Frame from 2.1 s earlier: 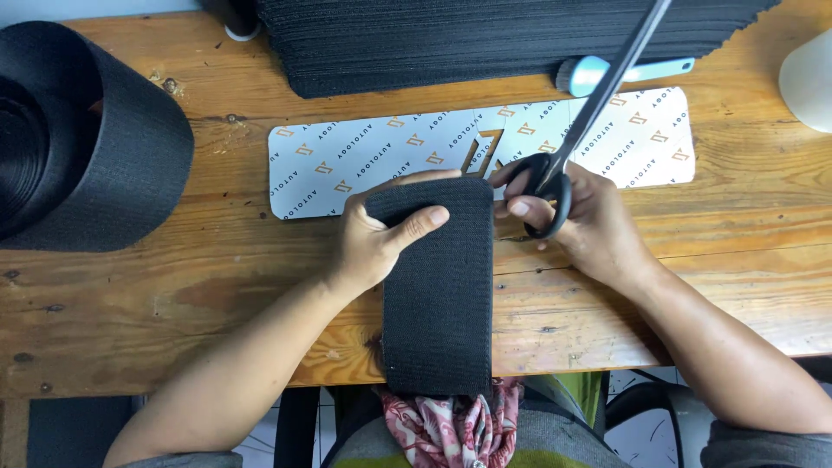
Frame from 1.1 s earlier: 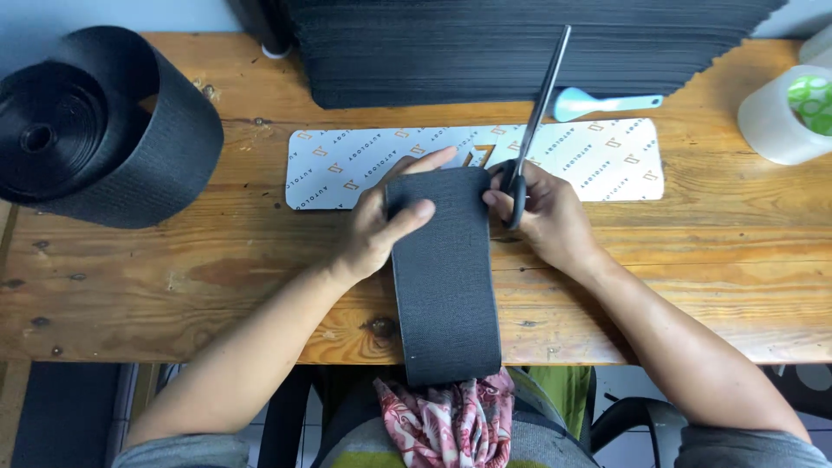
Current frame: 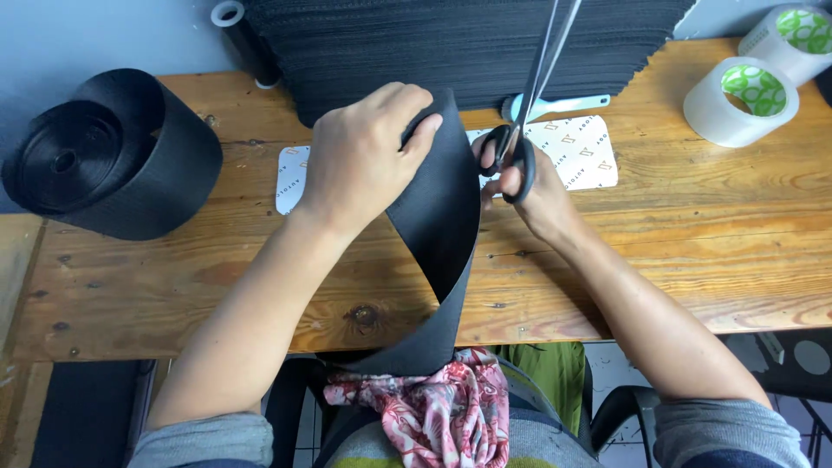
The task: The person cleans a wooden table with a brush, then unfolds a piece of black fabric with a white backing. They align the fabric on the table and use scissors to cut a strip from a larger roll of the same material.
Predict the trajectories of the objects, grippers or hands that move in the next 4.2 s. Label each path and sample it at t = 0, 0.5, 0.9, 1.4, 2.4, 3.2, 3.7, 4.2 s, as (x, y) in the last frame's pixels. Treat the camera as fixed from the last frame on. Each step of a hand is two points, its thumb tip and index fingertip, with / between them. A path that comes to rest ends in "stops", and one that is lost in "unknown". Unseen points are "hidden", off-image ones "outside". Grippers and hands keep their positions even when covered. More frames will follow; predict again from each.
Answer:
black fabric strip: (445, 241) (440, 240) (468, 249) (475, 270) (462, 278) (457, 259) (442, 258) (403, 247)
black-handled scissors: (519, 126) (513, 132) (557, 109) (564, 108) (544, 114) (501, 135) (468, 166) (460, 168)
left hand: (435, 118)/(423, 112) (450, 111)/(439, 99) (467, 305)/(417, 199) (483, 376)/(458, 323) (458, 416)/(438, 409) (419, 382)/(401, 391) (401, 168)/(393, 140) (398, 157)/(392, 169)
right hand: (509, 182)/(486, 165) (467, 200)/(478, 164) (497, 142)/(504, 133) (508, 132)/(526, 135) (492, 150)/(515, 157) (476, 178)/(494, 152) (446, 209)/(460, 184) (449, 205)/(469, 203)

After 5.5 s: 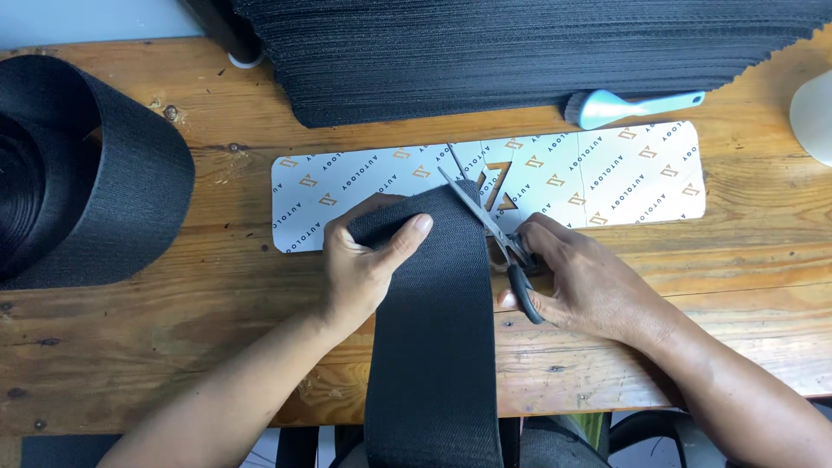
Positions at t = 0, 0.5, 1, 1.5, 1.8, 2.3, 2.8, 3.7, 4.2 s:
left hand: (432, 212)/(427, 213) (427, 222)/(421, 222) stops

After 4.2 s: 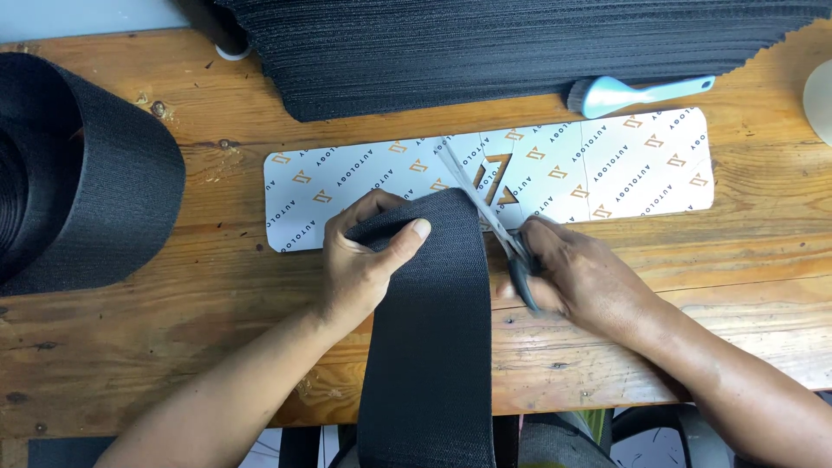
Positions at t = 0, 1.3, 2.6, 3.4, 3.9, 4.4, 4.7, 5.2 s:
black fabric strip: (429, 328) (401, 322) (673, 264) outside (572, 381) (551, 302) (542, 279) outside
black-handled scissors: (498, 227) (626, 131) (594, 166) stops
left hand: (423, 224)/(414, 226) (405, 191)/(408, 147) (494, 345)/(514, 264) outside/(528, 391) outside/(675, 220) unknown
right hand: (503, 290)/(527, 260) (655, 175)/(667, 131) outside outside (632, 205)/(617, 177) (583, 366)/(591, 273) (569, 442)/(578, 381) (571, 461)/(566, 440)

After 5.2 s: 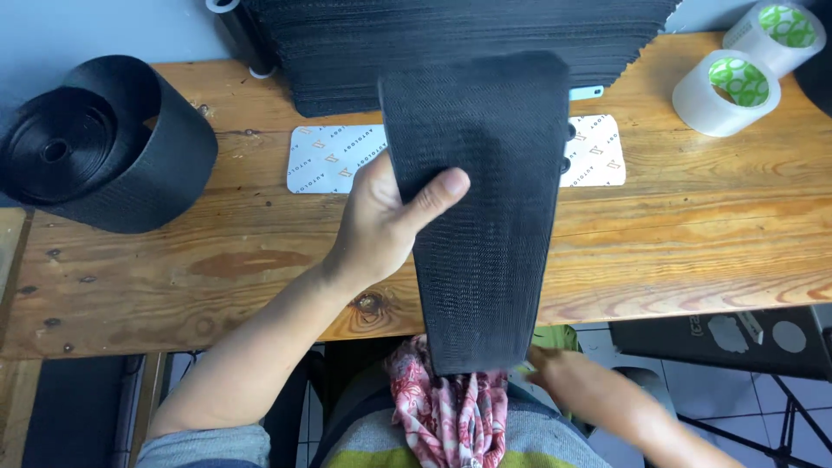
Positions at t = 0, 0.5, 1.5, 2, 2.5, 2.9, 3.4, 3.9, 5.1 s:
black fabric strip: (478, 214) (476, 293) (466, 261) (446, 251) (432, 243) (430, 243) (417, 228) (414, 230) (407, 227)
black-handled scissors: (567, 147) (567, 147) (567, 147) (567, 147) (567, 147) (567, 147) (508, 118) (497, 120) (433, 137)
left hand: (458, 177)/(464, 165) (472, 251)/(468, 229) (384, 243)/(435, 197) (418, 186)/(413, 170) (421, 163)/(427, 143) (424, 169)/(429, 152) (404, 157)/(408, 144) (398, 161)/(403, 146) (385, 155)/(388, 140)
right hand: (522, 384)/(518, 367) (516, 123)/(510, 145) (452, 190)/(464, 162) (458, 167)/(462, 157) (450, 167)/(446, 154) (451, 165)/(450, 155) (543, 164)/(555, 142) (549, 147)/(549, 134) (459, 210)/(482, 177)

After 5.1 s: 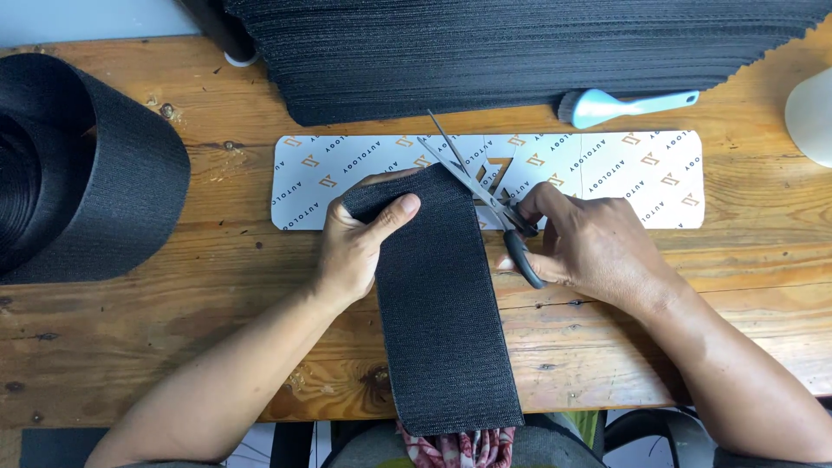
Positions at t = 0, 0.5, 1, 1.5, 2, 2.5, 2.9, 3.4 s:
right hand: (504, 266)/(536, 219) (511, 250)/(535, 220) (504, 266)/(533, 218) (507, 260)/(533, 218) (505, 263)/(534, 216) (504, 260)/(534, 213) (506, 254)/(535, 214) (511, 247)/(540, 214)

